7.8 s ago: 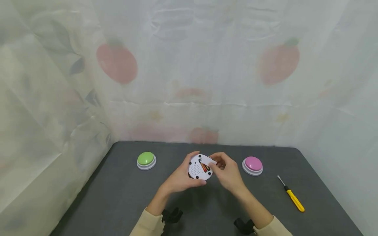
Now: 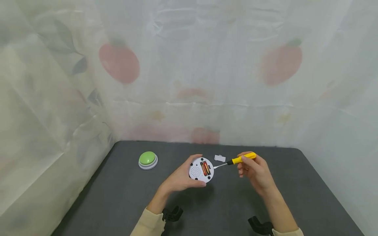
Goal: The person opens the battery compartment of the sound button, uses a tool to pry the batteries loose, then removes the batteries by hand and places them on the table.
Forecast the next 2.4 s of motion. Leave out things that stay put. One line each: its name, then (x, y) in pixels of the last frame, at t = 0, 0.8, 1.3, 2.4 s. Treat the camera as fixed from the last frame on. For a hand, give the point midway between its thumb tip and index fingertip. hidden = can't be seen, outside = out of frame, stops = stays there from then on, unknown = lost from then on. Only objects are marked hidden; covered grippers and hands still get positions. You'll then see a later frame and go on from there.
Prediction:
green and white sound button: (201, 170) (202, 171) (203, 173) (205, 187)
yellow-handled screwdriver: (237, 160) (231, 162) (230, 164) (225, 180)
left hand: (200, 170) (200, 171) (201, 172) (203, 189)
right hand: (237, 159) (228, 160) (226, 161) (220, 178)

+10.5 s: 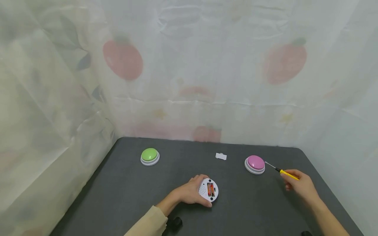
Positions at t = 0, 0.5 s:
yellow-handled screwdriver: (283, 172) (291, 175)
right hand: (279, 174) (290, 177)

